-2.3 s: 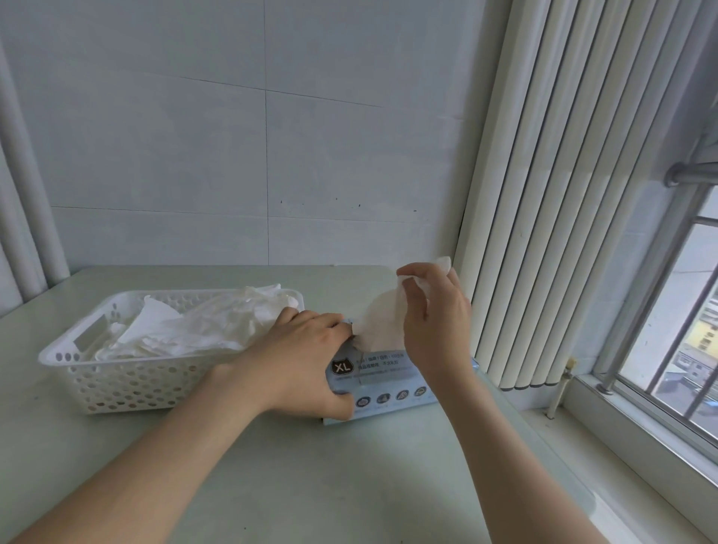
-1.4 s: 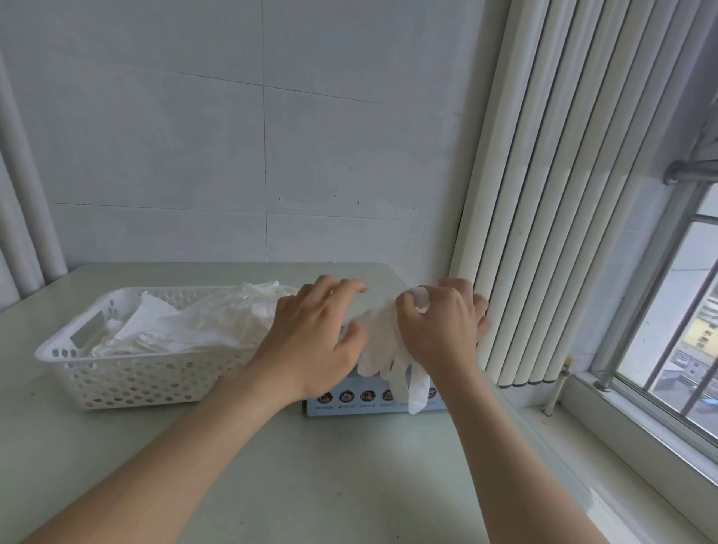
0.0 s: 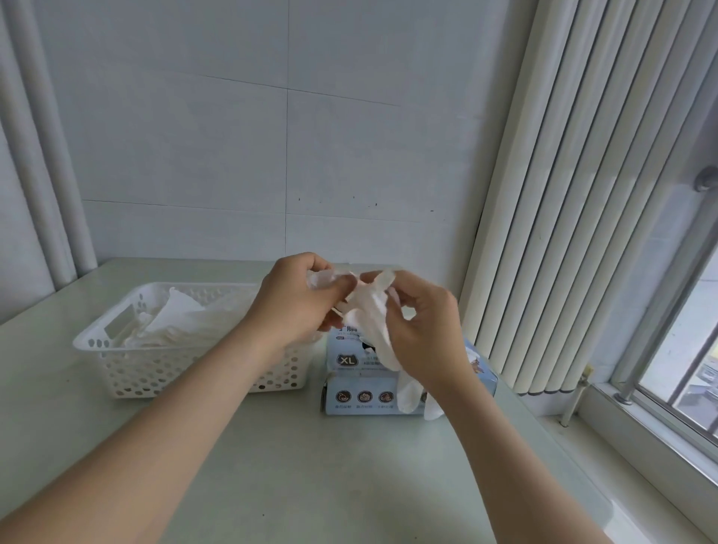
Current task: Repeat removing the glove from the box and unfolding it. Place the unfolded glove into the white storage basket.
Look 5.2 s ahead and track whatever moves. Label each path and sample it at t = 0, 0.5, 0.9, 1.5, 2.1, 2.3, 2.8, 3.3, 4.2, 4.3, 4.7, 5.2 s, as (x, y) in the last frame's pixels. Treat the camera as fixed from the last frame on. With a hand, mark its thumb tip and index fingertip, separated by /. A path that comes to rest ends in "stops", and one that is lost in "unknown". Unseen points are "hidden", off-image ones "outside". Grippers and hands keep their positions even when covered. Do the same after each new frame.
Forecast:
white disposable glove: (368, 308) (382, 300) (377, 304) (343, 304) (285, 290) (259, 295) (226, 312) (260, 317) (205, 314) stops
white disposable glove: (417, 390) (417, 390) (417, 390) (417, 390) (417, 390) (417, 390) (417, 390) (417, 390) (398, 346) (389, 341) (346, 294) (332, 302)
left hand: (354, 272)/(340, 281) (395, 279)/(388, 265) (354, 271)/(357, 274) (333, 249)/(334, 251) (254, 228)/(249, 247) (207, 242)/(177, 269) (193, 277)/(179, 257) (242, 292)/(247, 299) (382, 326)/(373, 293) (381, 306)/(370, 293) (309, 247)/(310, 254) (299, 250)/(288, 269)
right hand: (388, 293)/(369, 295) (387, 279)/(416, 312) (399, 277)/(402, 259) (389, 272)/(377, 267) (331, 266)/(334, 261) (311, 261)/(313, 254) (269, 278)/(254, 273) (290, 296)/(276, 295) (398, 287)/(390, 292) (391, 287)/(385, 290) (381, 313)/(373, 301) (368, 282)/(359, 295)

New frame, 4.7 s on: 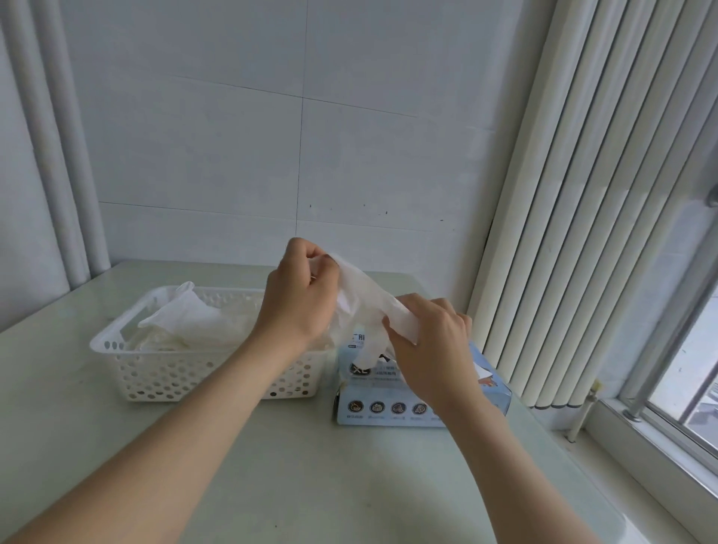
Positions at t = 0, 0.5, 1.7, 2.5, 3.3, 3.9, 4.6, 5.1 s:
white disposable glove: (361, 303) (343, 311) (238, 315) (239, 314) (219, 323) stops
white disposable glove: hidden hidden (434, 356) (434, 356) (434, 356) (399, 334) (371, 300) (345, 335)
left hand: (326, 255)/(326, 262) (315, 257)/(304, 276) (176, 269)/(163, 285) (242, 331)/(251, 329) (345, 300)/(357, 298) (397, 323)/(383, 301) (336, 256)/(330, 258) (346, 260)/(334, 257)
right hand: (394, 322)/(387, 310) (385, 291)/(375, 304) (316, 292)/(313, 256) (244, 322)/(269, 347) (410, 319)/(380, 300) (399, 308)/(396, 304) (421, 353)/(420, 352) (357, 366)/(371, 281)

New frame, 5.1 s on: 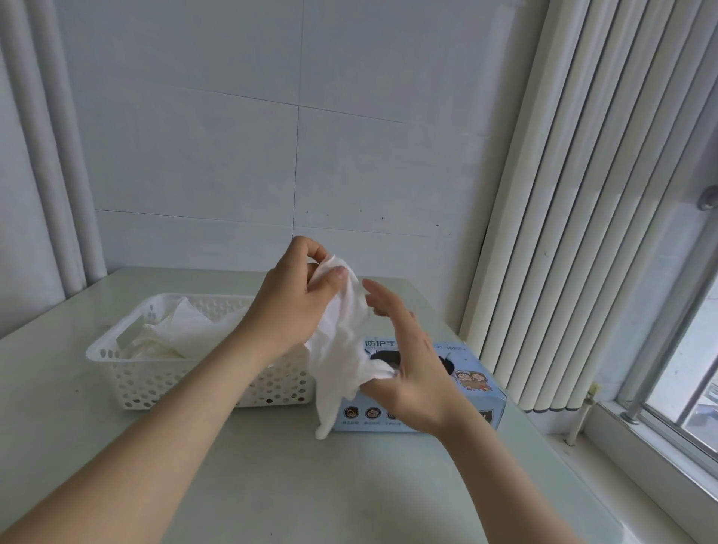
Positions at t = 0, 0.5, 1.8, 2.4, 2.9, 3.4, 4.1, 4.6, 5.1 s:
white disposable glove: (340, 342) (312, 349) (217, 328) (253, 329) (245, 330) (219, 329) stops
left hand: (341, 267)/(329, 265) (330, 270)/(325, 277) (226, 301)/(228, 289) (257, 338)/(265, 310) (258, 352)/(269, 332) (293, 282)/(317, 285) (386, 394)/(386, 358) (389, 396)/(382, 367) (388, 396)/(370, 366)
right hand: (352, 373)/(365, 288) (343, 321)/(345, 336) (266, 333)/(250, 319) (248, 357)/(263, 332) (286, 338)/(263, 340) (338, 339)/(313, 334) (419, 376)/(395, 381) (391, 365)/(401, 387) (376, 367)/(405, 376)

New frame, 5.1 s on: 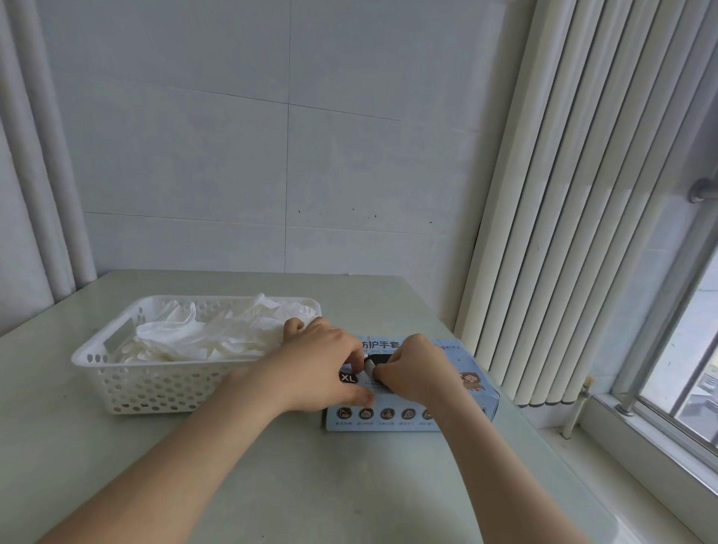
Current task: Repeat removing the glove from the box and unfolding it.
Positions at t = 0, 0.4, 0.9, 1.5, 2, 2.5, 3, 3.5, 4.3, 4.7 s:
white disposable glove: hidden (389, 340) (400, 322) (376, 320) (356, 300) (345, 332) (329, 338) (362, 324) (362, 282) (287, 276)
left hand: (380, 394)/(362, 364) (378, 390)/(360, 363) (401, 348)/(377, 316) (366, 284)/(365, 314) (319, 245)/(325, 261) (326, 262)/(318, 282) (347, 274)/(335, 286) (356, 277)/(356, 291) (310, 228)/(307, 236) (222, 230)/(221, 238)
right hand: (369, 365)/(398, 373) (407, 304)/(397, 314) (429, 283)/(409, 290) (384, 307)/(390, 286) (380, 353)/(383, 335) (395, 305)/(376, 312) (325, 341)/(341, 337) (404, 307)/(387, 304) (413, 282)/(425, 258) (328, 261)/(343, 244)

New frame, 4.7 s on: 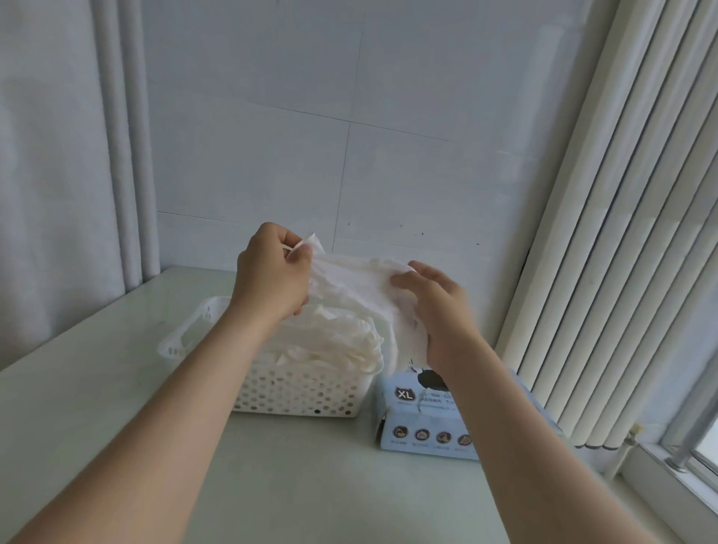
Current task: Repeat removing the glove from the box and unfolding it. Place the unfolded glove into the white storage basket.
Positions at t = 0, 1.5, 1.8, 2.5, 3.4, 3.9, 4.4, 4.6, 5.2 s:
light blue glove box: (462, 412) (462, 412) (462, 412) (459, 407) (475, 382) (468, 382) (457, 400) stops
white disposable glove: (359, 292) (290, 341) (312, 340) (279, 335) stops
white disposable glove: hidden hidden hidden hidden hidden (456, 376) (485, 333) (479, 338) (436, 362)
left hand: (298, 242)/(297, 249) (287, 341)/(275, 327) (296, 330)/(268, 337) (447, 404)/(428, 379) (451, 427)/(427, 381) (427, 433)/(435, 359) (434, 418)/(431, 372) (433, 404)/(431, 364) (439, 314)/(433, 315)
right hand: (394, 279)/(407, 263) (305, 356)/(310, 333) (332, 315)/(324, 315) (475, 371)/(466, 355) (449, 384)/(462, 411) (450, 378)/(433, 381) (506, 329)/(496, 305) (495, 332)/(496, 305) (451, 328)/(445, 328)

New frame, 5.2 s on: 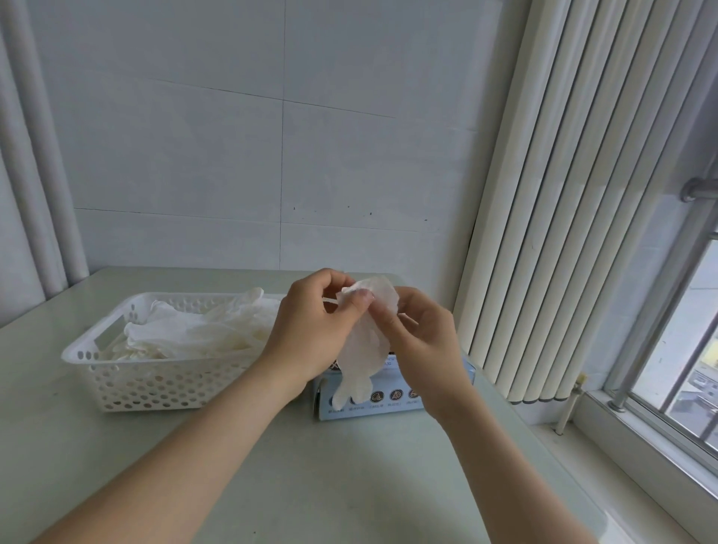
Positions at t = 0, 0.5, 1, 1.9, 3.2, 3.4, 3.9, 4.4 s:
white disposable glove: (365, 337) (372, 338) (368, 362) (369, 387) (247, 297) (225, 312) (225, 324) (218, 325)
left hand: (365, 289)/(361, 291) (356, 274)/(353, 287) (369, 296)/(374, 301) (366, 312)/(372, 323) (178, 242)/(176, 253) (152, 266)/(138, 270) (223, 320)/(219, 326) (227, 355)/(207, 324)
right hand: (377, 301)/(373, 302) (406, 329)/(414, 334) (401, 283)/(382, 306) (374, 297)/(373, 307) (288, 273)/(301, 272) (273, 283)/(285, 264) (236, 340)/(247, 315) (255, 316)/(269, 341)

